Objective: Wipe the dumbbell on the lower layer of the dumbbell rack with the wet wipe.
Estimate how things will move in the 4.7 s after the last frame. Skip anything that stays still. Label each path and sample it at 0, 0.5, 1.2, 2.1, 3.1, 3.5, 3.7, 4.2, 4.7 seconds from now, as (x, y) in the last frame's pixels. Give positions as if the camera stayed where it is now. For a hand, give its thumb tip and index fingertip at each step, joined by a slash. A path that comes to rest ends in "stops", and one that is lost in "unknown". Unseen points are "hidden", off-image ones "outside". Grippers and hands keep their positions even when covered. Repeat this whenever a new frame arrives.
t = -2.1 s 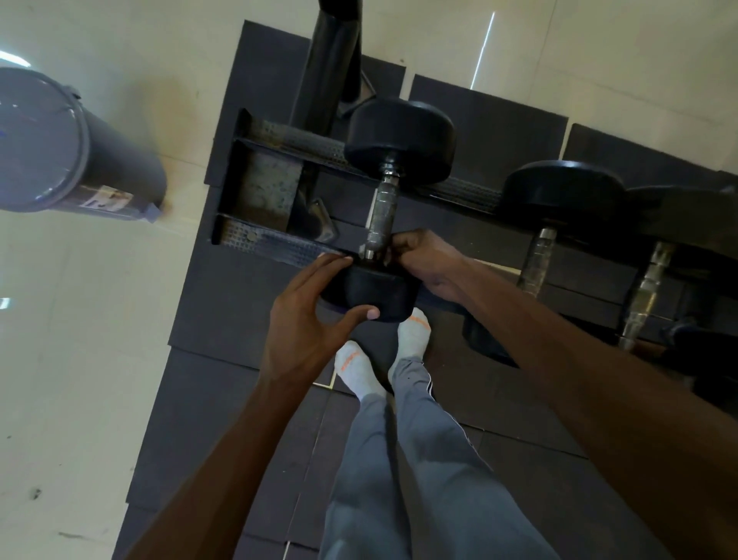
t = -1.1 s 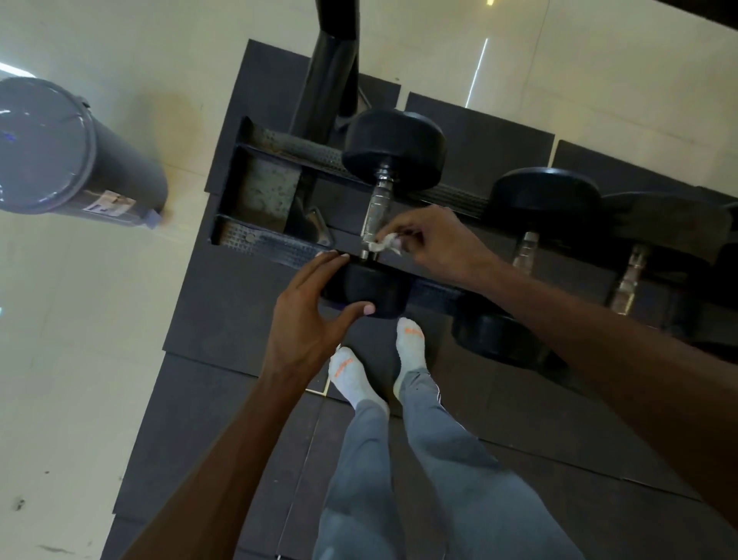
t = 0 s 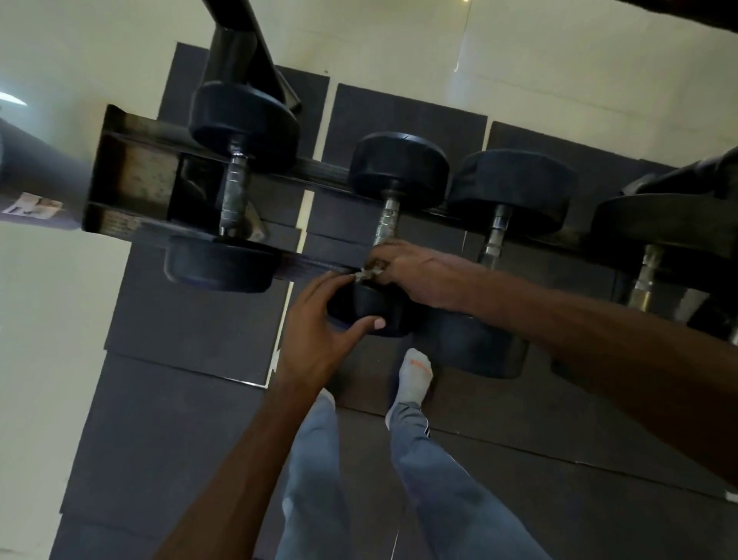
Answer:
small white wet wipe: (368, 274) (362, 279) (365, 277) (371, 275) (373, 224) (374, 203) (359, 270) (372, 202) (395, 204)
right hand: (386, 287)/(374, 291) (387, 273)/(373, 286) (383, 281)/(371, 289) (400, 279)/(380, 279) (379, 244)/(379, 246) (404, 223)/(401, 226) (379, 278)/(375, 275) (398, 224)/(398, 228) (395, 200)/(401, 197)

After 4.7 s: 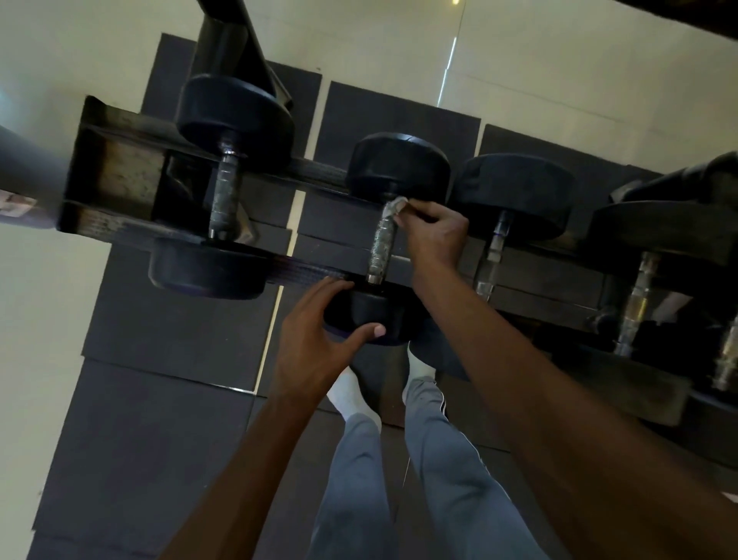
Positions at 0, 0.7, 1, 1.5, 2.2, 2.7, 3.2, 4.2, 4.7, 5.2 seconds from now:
small white wet wipe: (395, 208) (380, 240) (376, 279) (387, 282) (388, 280) (390, 205) (395, 208) (405, 213) (389, 277) (393, 286)
right hand: (395, 204)/(401, 201) (385, 237)/(389, 241) (375, 279)/(389, 278) (397, 291)/(383, 287) (390, 290)/(387, 281) (393, 204)/(401, 204) (386, 230)/(389, 235) (402, 213)/(407, 213) (392, 289)/(381, 285) (397, 292)/(390, 290)

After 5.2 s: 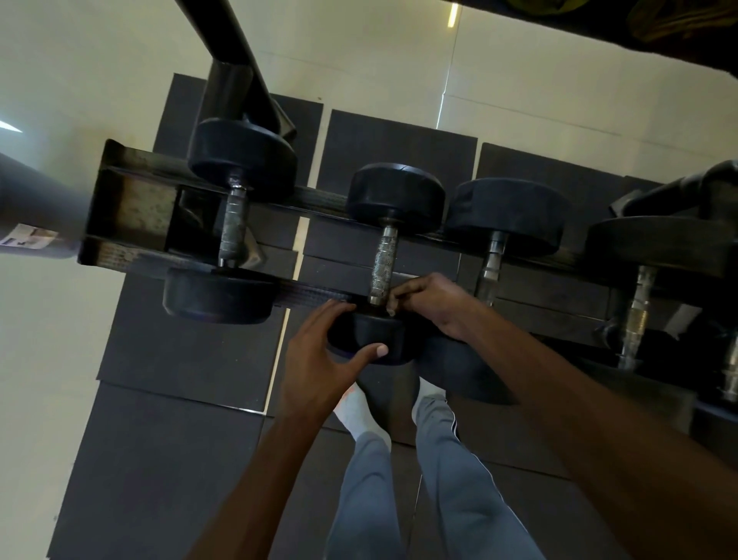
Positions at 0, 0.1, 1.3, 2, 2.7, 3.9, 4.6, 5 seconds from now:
small white wet wipe: (393, 306) (394, 303) (392, 296) (506, 291) (467, 330) (466, 325) (478, 329) (478, 305)
left hand: (384, 349)/(353, 307) (383, 347)/(352, 306) (386, 348)/(354, 307) (525, 354)/(494, 335) (511, 374)/(470, 332) stops
right hand: (397, 312)/(390, 310) (401, 310)/(392, 307) (396, 305)/(379, 303) (519, 293)/(504, 283) (490, 339)/(484, 344) (487, 334)/(478, 339) (498, 336)/(484, 337) (476, 337)/(472, 341)

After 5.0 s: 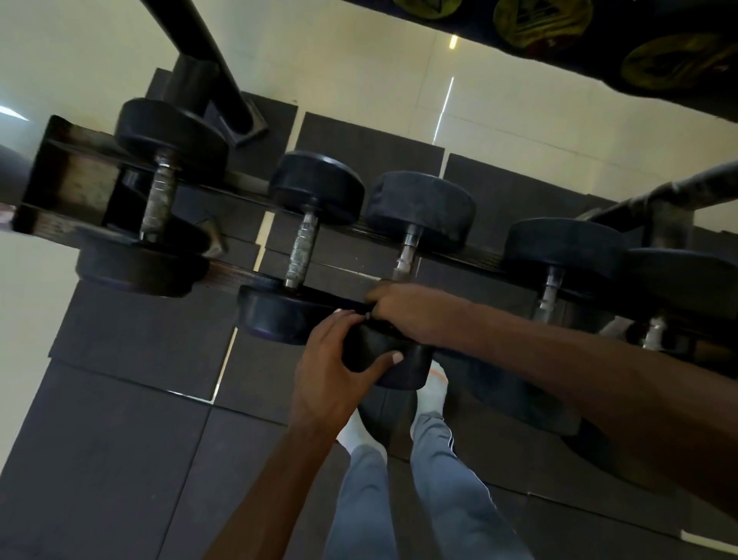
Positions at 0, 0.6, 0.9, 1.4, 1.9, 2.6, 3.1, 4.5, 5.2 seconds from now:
small white wet wipe: (386, 294) (388, 258) (404, 282) (379, 286) (387, 249) (418, 243) (419, 255) (403, 251) (399, 254)
right hand: (381, 325)/(379, 330) (396, 266)/(388, 272) (409, 290)/(402, 286) (390, 299)/(379, 298) (405, 262)/(400, 261) (418, 250)/(423, 245) (416, 260)/(424, 249) (403, 263)/(391, 248) (407, 269)/(391, 253)

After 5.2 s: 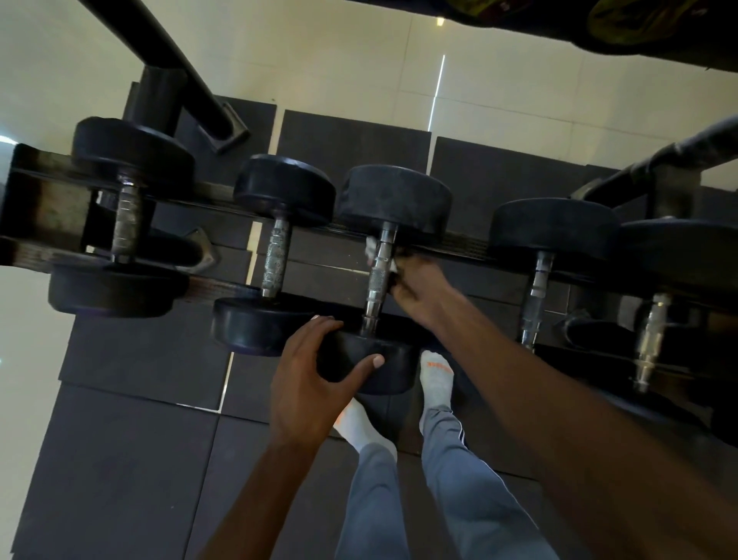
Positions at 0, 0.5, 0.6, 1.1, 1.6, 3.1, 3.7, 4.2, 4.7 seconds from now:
small white wet wipe: (378, 252) (368, 318) (370, 317) (391, 320) hidden (518, 348) (526, 351) (542, 312) (524, 350)
left hand: (377, 362)/(342, 324) (377, 360)/(341, 323) (377, 361)/(341, 323) (377, 362)/(343, 323) (376, 361)/(341, 320) (569, 412)/(515, 356) (564, 409)/(516, 356) (577, 411)/(522, 354) (569, 408)/(516, 355)
right hand: (387, 267)/(371, 251) (387, 330)/(371, 324) (396, 332)/(376, 323) (400, 321)/(388, 312) (343, 317)/(334, 321) (546, 368)/(535, 368) (549, 355)/(534, 362) (551, 314)/(552, 316) (552, 365)/(529, 364)

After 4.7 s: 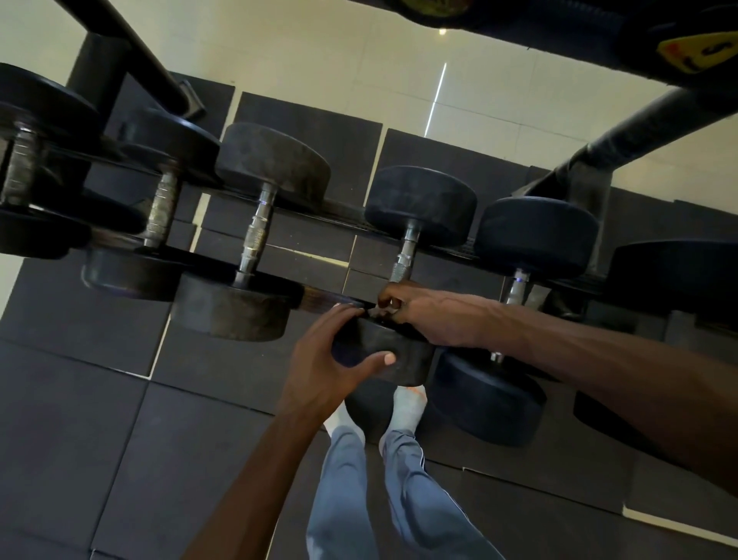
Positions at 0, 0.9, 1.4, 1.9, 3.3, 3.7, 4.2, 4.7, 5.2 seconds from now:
small white wet wipe: (378, 311) (382, 299) (388, 248) (420, 245) (411, 276) (399, 263) (419, 259) (396, 245) (386, 291)
right hand: (399, 326)/(384, 325) (400, 300)/(389, 305) (414, 258)/(396, 257) (414, 253)/(419, 244) (404, 286)/(400, 274) (399, 274)/(384, 265) (414, 262)/(422, 253) (409, 260)/(394, 245) (403, 299)/(387, 293)

